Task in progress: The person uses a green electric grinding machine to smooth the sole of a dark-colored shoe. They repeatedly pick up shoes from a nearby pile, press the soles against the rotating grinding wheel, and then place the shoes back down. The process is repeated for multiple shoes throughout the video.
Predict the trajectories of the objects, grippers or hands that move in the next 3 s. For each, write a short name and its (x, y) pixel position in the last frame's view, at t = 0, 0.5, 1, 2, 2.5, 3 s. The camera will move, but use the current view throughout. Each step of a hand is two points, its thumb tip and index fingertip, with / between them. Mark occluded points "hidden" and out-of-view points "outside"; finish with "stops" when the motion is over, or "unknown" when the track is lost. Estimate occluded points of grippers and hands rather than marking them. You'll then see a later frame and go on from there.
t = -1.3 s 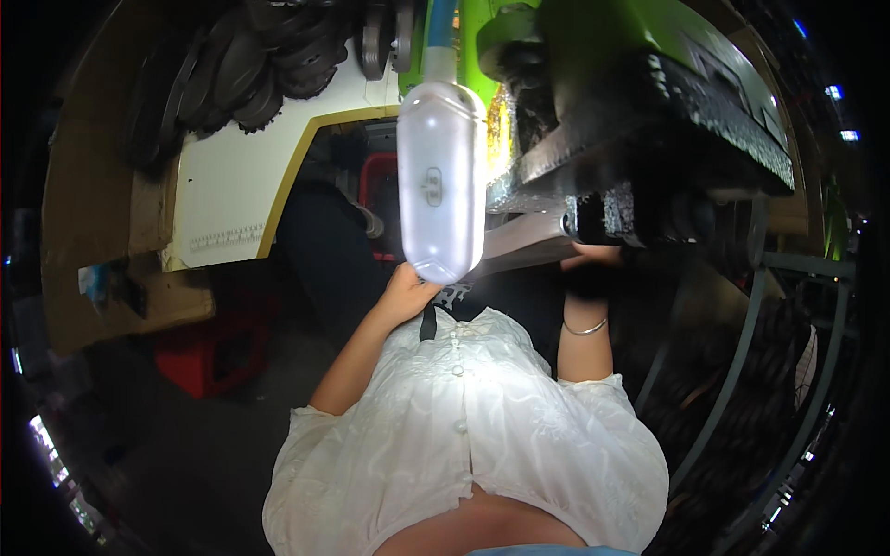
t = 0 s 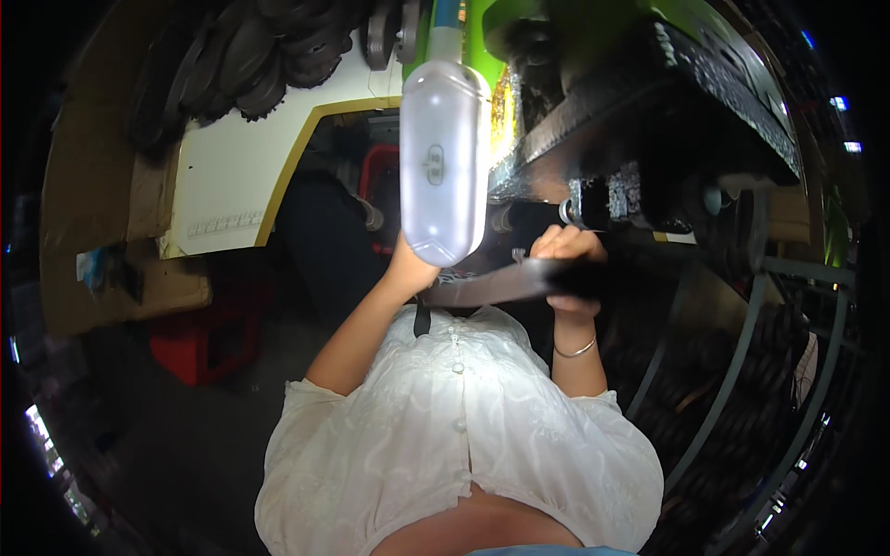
dark brown shoe sole: (503, 284) (495, 292) (487, 252) (510, 242) (512, 239) (635, 93)
left hand: (468, 228)/(471, 220) (443, 199)/(457, 213) (474, 256)/(456, 228) (425, 270)/(414, 241) (436, 275)/(430, 240) (471, 267)/(458, 216)
right hand: (547, 298)/(559, 261) (528, 306)/(540, 270) (530, 253)/(520, 202) (616, 230)/(630, 210) (607, 202)/(606, 183) (574, 139)/(645, 109)

